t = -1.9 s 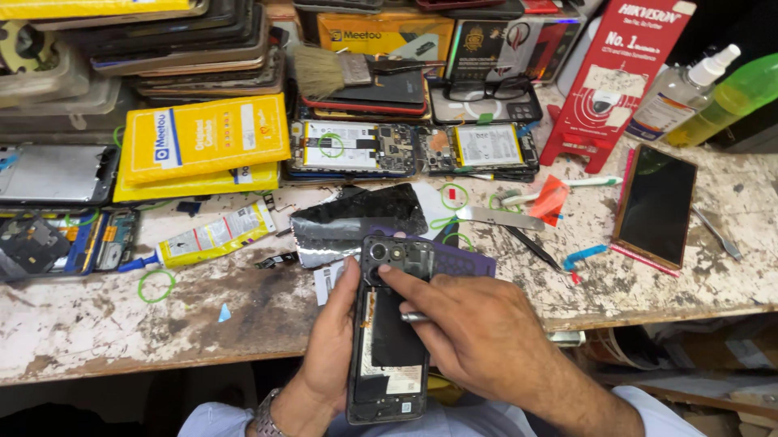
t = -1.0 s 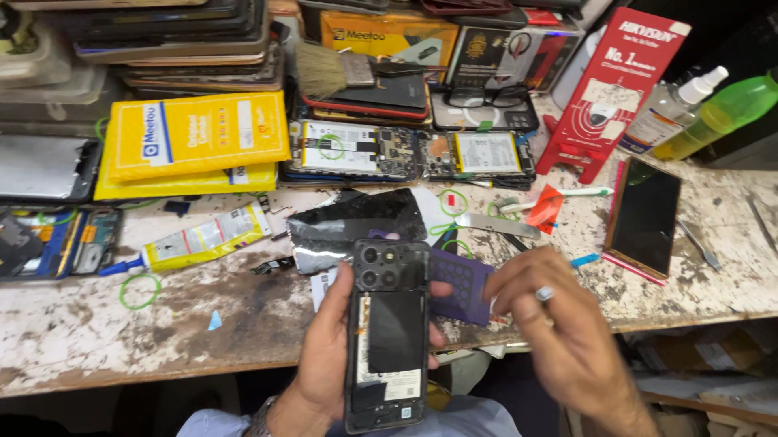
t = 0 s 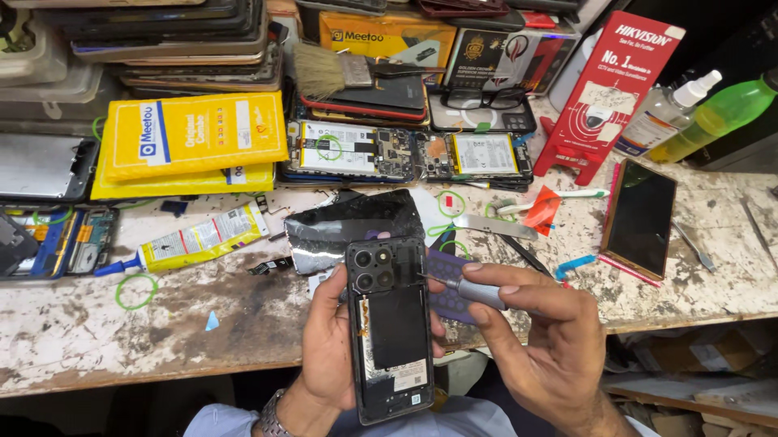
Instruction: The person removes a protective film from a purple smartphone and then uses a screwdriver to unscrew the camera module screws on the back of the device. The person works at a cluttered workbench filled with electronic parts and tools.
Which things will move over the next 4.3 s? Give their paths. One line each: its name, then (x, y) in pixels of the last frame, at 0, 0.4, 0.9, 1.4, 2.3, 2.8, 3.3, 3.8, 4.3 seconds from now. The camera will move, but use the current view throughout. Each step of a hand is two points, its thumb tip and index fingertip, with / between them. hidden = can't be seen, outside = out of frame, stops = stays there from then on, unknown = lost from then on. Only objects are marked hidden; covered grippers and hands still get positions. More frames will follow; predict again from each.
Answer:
black smartphone with exposed back: (390, 330) (391, 331) (393, 330) (396, 330) (388, 332) (375, 329) (343, 336) (367, 325) (381, 324)
silver precision screwdriver: (490, 295) (480, 287) (447, 290) (435, 281) (453, 281) (461, 281) (506, 289) (492, 290) (395, 303)
left hand: (341, 267)/(430, 278) (342, 267)/(425, 273) (342, 271)/(417, 277) (347, 272)/(419, 282) (337, 263)/(422, 265) (314, 265)/(403, 254) (273, 285)/(360, 254) (300, 271)/(385, 245) (329, 267)/(402, 264)
right hand: (477, 314)/(515, 293) (467, 300)/(501, 275) (433, 304)/(459, 279) (421, 301)/(445, 274) (454, 294)/(468, 276) (466, 294)/(477, 278) (483, 288)/(492, 279) (486, 295)/(498, 284) (394, 315)/(403, 300)

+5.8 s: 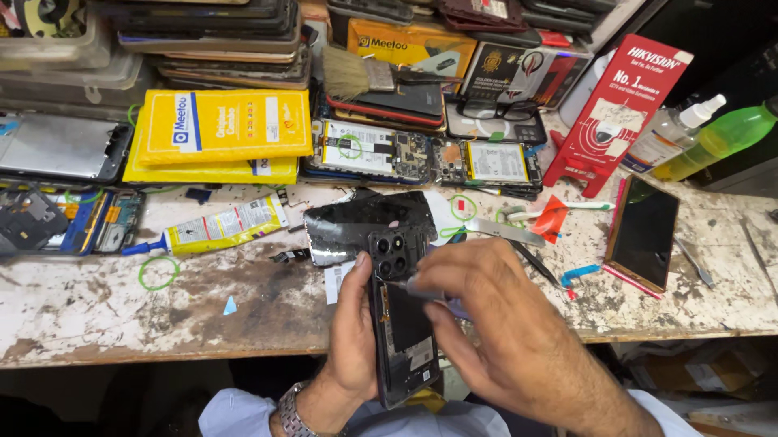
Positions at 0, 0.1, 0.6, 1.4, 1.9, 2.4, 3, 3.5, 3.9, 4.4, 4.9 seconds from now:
black smartphone with exposed back: (404, 316) (405, 316) (404, 319) (418, 337) (413, 335) (412, 327) (412, 326) (410, 326) (409, 327) (413, 328) (415, 330)
silver precision screwdriver: (432, 291) (441, 287) (431, 293) (484, 291) (515, 298) (514, 304) (490, 307) (499, 297) (513, 287) (515, 289) (479, 269)
left hand: (360, 262)/(423, 270) (362, 263)/(425, 272) (366, 261)/(421, 272) (381, 269)/(455, 289) (372, 265)/(446, 270) (371, 262)/(451, 263) (370, 261)/(451, 263) (368, 264)/(450, 269) (368, 264)/(448, 269) (372, 265)/(451, 266) (373, 271)/(447, 292)
right hand: (426, 316)/(433, 269) (427, 305)/(433, 270) (436, 313)/(436, 286) (488, 312)/(486, 293) (519, 313)/(529, 298) (514, 317)/(528, 304) (490, 321)/(499, 308) (500, 314)/(510, 300) (510, 302)/(525, 290) (512, 304)/(528, 291) (476, 290)/(487, 270)

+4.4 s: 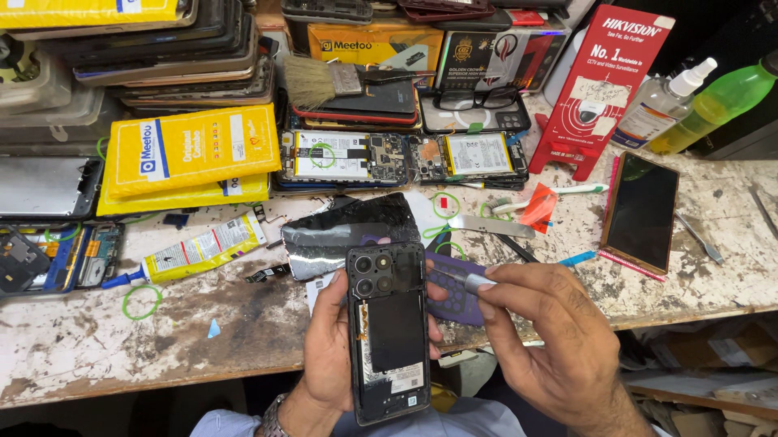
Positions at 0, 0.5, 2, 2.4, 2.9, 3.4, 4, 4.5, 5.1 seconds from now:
black smartphone with exposed back: (388, 333) (393, 334) (398, 335) (397, 333) (393, 333) (414, 344) (419, 308) (397, 298) (343, 248)
silver precision screwdriver: (481, 285) (438, 268) (448, 268) (455, 267) (478, 274) (474, 294) (494, 351) (486, 354) (472, 303)
left hand: (341, 271)/(424, 264) (346, 277)/(423, 291) (356, 279)/(428, 290) (356, 276)/(431, 289) (348, 273)/(422, 271) (371, 277)/(451, 292) (353, 256)/(445, 246) (302, 269)/(430, 221) (267, 247)/(368, 193)
right hand: (482, 300)/(492, 287) (439, 290)/(443, 270) (445, 290)/(446, 241) (444, 285)/(452, 245) (481, 292)/(482, 266) (479, 313)/(472, 286) (504, 376)/(518, 351) (510, 374)/(530, 343) (469, 311)/(480, 301)

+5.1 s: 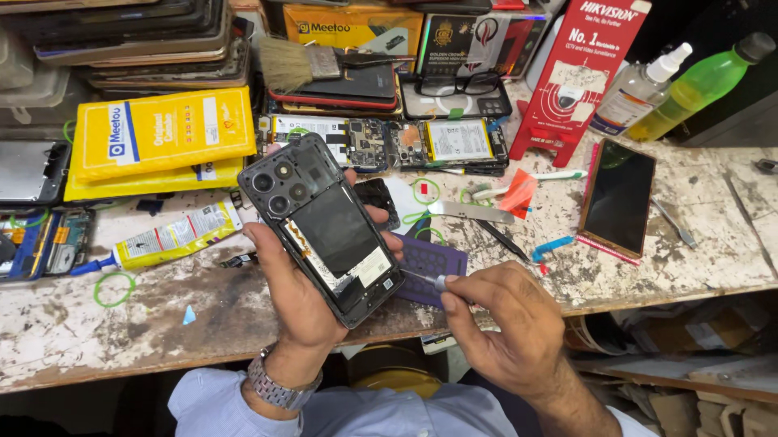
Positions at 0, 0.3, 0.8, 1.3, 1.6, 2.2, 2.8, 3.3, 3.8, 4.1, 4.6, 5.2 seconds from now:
black smartphone with exposed back: (321, 231) (322, 231) (325, 230) (330, 229) (332, 232) (354, 247) (356, 240) (354, 236) stops
silver precision screwdriver: (450, 285) (441, 282) (435, 276) (439, 276) (441, 278) (457, 268) (454, 306) (433, 308) (436, 295) (438, 298) (428, 300) (432, 301)
left hand: (241, 227)/(347, 176) (246, 228)/(347, 177) (260, 225)/(348, 182) (266, 227)/(352, 184) (268, 223)/(355, 184) (298, 230)/(383, 206) (292, 213)/(386, 195) (290, 217)/(381, 193) stops
right hand: (447, 294)/(457, 283) (438, 293)/(442, 280) (430, 293)/(431, 256) (438, 291)/(443, 260) (437, 293)/(451, 261) (464, 294)/(457, 275) (455, 321)/(458, 303) (431, 328)/(431, 295) (434, 316)/(435, 272) (431, 306)/(442, 269) (433, 318)/(429, 293) (438, 324)/(432, 305)

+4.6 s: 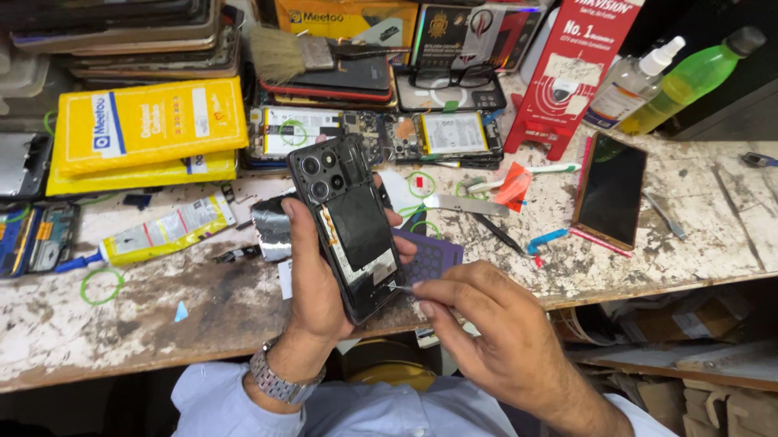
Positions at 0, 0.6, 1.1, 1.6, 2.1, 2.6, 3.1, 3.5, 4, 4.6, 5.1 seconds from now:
black smartphone with exposed back: (346, 228) (344, 230) (342, 228) (370, 250) (359, 235) (354, 234) (351, 231) (349, 231) (347, 230) (349, 227) (381, 241)
silver precision screwdriver: (425, 293) (429, 292) (426, 293) (443, 275) (451, 306) (435, 307) (434, 309) (424, 306) (432, 308) (441, 299) (445, 269)
left hand: (284, 204)/(375, 185) (281, 207)/(372, 186) (280, 206)/(371, 186) (313, 222)/(400, 217) (295, 203)/(389, 198) (286, 206)/(385, 190) (284, 206)/(382, 188) (283, 206)/(379, 185) (280, 202)/(378, 182) (285, 201)/(377, 184) (332, 213)/(409, 219)
right hand: (431, 310)/(427, 285) (435, 316)/(430, 297) (431, 316)/(426, 297) (452, 294)/(445, 273) (455, 323)/(455, 302) (437, 327)/(436, 307) (425, 324)/(432, 296) (439, 332)/(432, 304) (435, 322)/(440, 295) (447, 322)/(444, 304) (453, 292)/(452, 273)

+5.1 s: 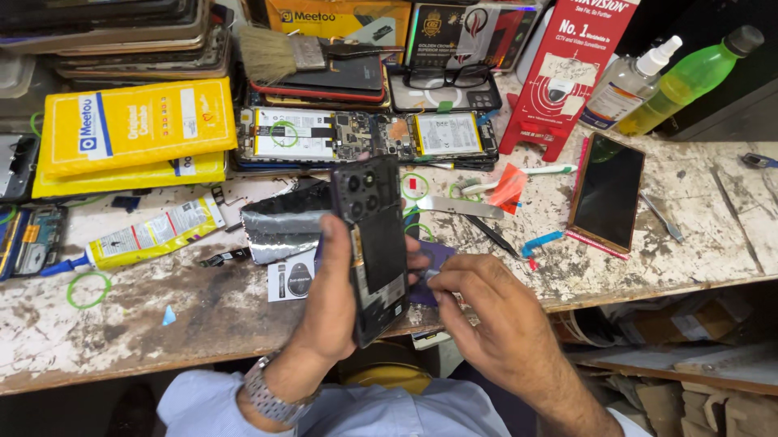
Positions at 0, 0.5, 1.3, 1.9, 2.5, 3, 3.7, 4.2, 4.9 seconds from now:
black smartphone with exposed back: (371, 249) (345, 241) (345, 235) (341, 236) (338, 232) (366, 254) (350, 248) stops
silver precision screwdriver: (435, 278) (424, 330) (416, 328) (425, 318) (418, 314) (437, 281) (425, 328) (412, 323) (414, 321)
left hand: (319, 222)/(400, 226) (277, 214)/(377, 198) (282, 218)/(373, 198) (272, 214)/(367, 190) (272, 211)/(364, 192) (305, 229)/(395, 222) (284, 214)/(381, 204) (285, 215)/(380, 202) (282, 213)/(377, 197)
right hand: (444, 301)/(442, 282) (428, 344)/(434, 328) (426, 351)/(422, 326) (416, 335)/(428, 294) (420, 334)/(417, 317) (446, 302)/(441, 282) (428, 347)/(429, 334) (414, 343)/(416, 327) (411, 329)/(414, 294)

